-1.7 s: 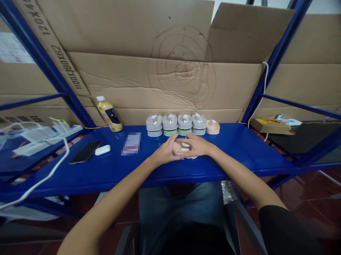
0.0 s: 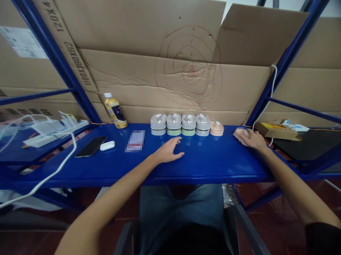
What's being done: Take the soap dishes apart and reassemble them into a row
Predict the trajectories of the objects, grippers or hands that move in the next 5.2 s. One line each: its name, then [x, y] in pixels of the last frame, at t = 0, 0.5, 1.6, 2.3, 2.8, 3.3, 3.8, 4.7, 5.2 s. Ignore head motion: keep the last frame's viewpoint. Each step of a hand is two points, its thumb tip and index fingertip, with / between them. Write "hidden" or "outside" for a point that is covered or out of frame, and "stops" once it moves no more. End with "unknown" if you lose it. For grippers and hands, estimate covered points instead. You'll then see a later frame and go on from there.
peach soap dish: [215, 135] [226, 128] [230, 128] stops
peach soap dish: [217, 128] [217, 128] [187, 149] [178, 129] [185, 147] [186, 148] [201, 148] [216, 129] [216, 129]
clear soap dish lid: hidden hidden [192, 135] [205, 126] [191, 142] [186, 144] [201, 145] hidden hidden
left hand: [184, 153]/[183, 138] [183, 153]/[183, 139] [185, 161]/[184, 136] [175, 138]/[176, 133] [185, 156]/[183, 137] [185, 159]/[180, 132] [185, 157]/[182, 134] [183, 155]/[182, 137] [183, 154]/[182, 137]

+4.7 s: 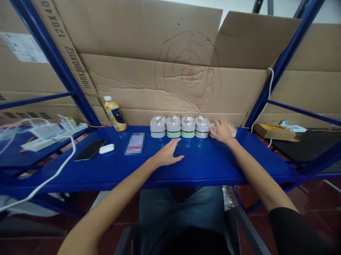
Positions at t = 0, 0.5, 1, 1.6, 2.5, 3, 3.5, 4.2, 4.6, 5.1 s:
gray soap dish: [202, 123] [203, 122] [183, 149] [184, 150] [187, 148] [185, 149] [186, 149] [230, 118] [228, 123] [231, 124]
clear soap dish lid: hidden hidden [183, 146] [189, 138] [202, 130] [185, 146] [184, 146] hidden hidden hidden
left hand: [183, 157]/[182, 139] [183, 156]/[182, 139] [181, 157]/[178, 135] [183, 159]/[181, 137] [183, 155]/[185, 150] [186, 159]/[178, 135] [184, 159]/[180, 137] [180, 150]/[177, 135] [180, 150]/[177, 137] [180, 150]/[177, 138]
right hand: [209, 130]/[213, 123] [200, 125]/[208, 117] [193, 159]/[184, 140] [189, 145]/[188, 131] [198, 132]/[198, 125] [185, 159]/[180, 140] [188, 162]/[180, 140] [224, 122]/[239, 117] [224, 121]/[239, 117] [195, 137]/[201, 130]

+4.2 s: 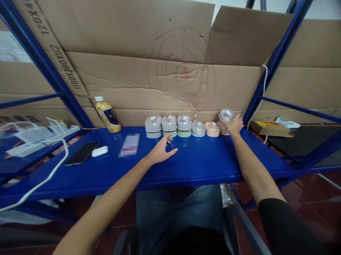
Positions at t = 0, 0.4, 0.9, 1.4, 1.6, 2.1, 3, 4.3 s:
gray soap dish: [198, 129] [198, 129] [198, 130] [191, 152] [186, 154] [184, 149] [183, 148] [200, 134]
clear soap dish lid: hidden hidden hidden [186, 146] [183, 150] [199, 130] [183, 145] hidden
left hand: [177, 149]/[173, 135] [177, 150]/[173, 136] [177, 149]/[174, 138] [180, 158]/[176, 137] [180, 166]/[179, 138] [180, 157]/[183, 148] [182, 160]/[176, 134] [177, 150]/[176, 141]
right hand: [221, 121]/[236, 115] [221, 119]/[235, 115] [192, 136]/[198, 129] [184, 155]/[183, 132] [184, 163]/[178, 138] [194, 138]/[196, 120] [185, 160]/[176, 140] [196, 142]/[200, 130]

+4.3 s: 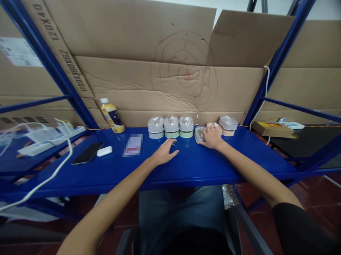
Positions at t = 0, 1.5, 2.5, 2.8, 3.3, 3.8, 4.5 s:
gray soap dish: [186, 123] [183, 151] [179, 139] [183, 148] [181, 147] [180, 148] [210, 117]
clear soap dish lid: hidden [183, 148] [202, 129] [195, 137] [182, 145] [180, 146] hidden
left hand: [179, 151]/[178, 142] [181, 163]/[180, 138] [175, 144]/[176, 141] [183, 157]/[180, 140] [183, 158]/[176, 136] [181, 159]/[177, 139] [177, 146]/[173, 136]
right hand: [197, 143]/[202, 131] [193, 163]/[182, 140] [202, 127]/[201, 122] [190, 146]/[189, 129] [181, 160]/[176, 140] [179, 160]/[175, 142] [206, 124]/[213, 114]

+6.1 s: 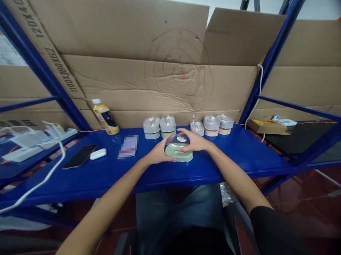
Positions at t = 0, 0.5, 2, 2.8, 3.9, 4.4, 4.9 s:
green soap dish: [178, 150] [178, 136] [183, 143] [183, 130] stops
gray soap dish: [167, 123] [167, 123] [167, 123] [167, 123] [180, 150] [179, 146] [180, 147]
clear soap dish lid: [179, 140] [196, 128] [184, 140] hidden hidden hidden hidden
clear soap dish lid: hidden hidden hidden hidden [179, 148] [198, 131] [198, 129]
left hand: [177, 160]/[175, 135] [170, 142]/[173, 143] [172, 146]/[172, 138] [170, 144]/[170, 138] [179, 162]/[177, 139] [177, 153]/[178, 149] [176, 152]/[177, 142]
right hand: [180, 152]/[177, 131] [193, 131]/[194, 123] [188, 153]/[186, 138] [161, 130]/[169, 118] [187, 164]/[177, 141] [193, 136]/[192, 129] [193, 133]/[192, 124]

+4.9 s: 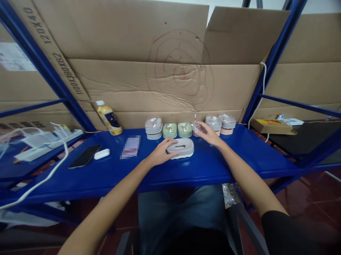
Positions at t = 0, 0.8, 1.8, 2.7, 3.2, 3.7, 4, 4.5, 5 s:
gray soap dish: [181, 147] [179, 148] [197, 121] stops
gray soap dish: [153, 125] [153, 125] [153, 125] [152, 120] [178, 148] [179, 145] [167, 127] [179, 146] [178, 148]
clear soap dish lid: [199, 129] [179, 145] hidden hidden hidden hidden hidden hidden hidden
clear soap dish lid: hidden hidden hidden hidden [179, 145] [197, 126] [198, 126] [180, 143] [179, 145]
left hand: [177, 152]/[178, 142] [180, 158]/[175, 137] [171, 143]/[169, 137] [159, 126]/[144, 117] [176, 159]/[176, 136] [174, 151]/[177, 146] [164, 136]/[166, 133] [175, 157]/[176, 137] [177, 159]/[176, 135]
right hand: [194, 133]/[193, 124] [181, 159]/[174, 141] [191, 125]/[200, 117] [188, 129]/[189, 128] [179, 160]/[174, 139] [192, 133]/[195, 123] [194, 128]/[196, 121] [183, 154]/[178, 135] [180, 160]/[173, 139]

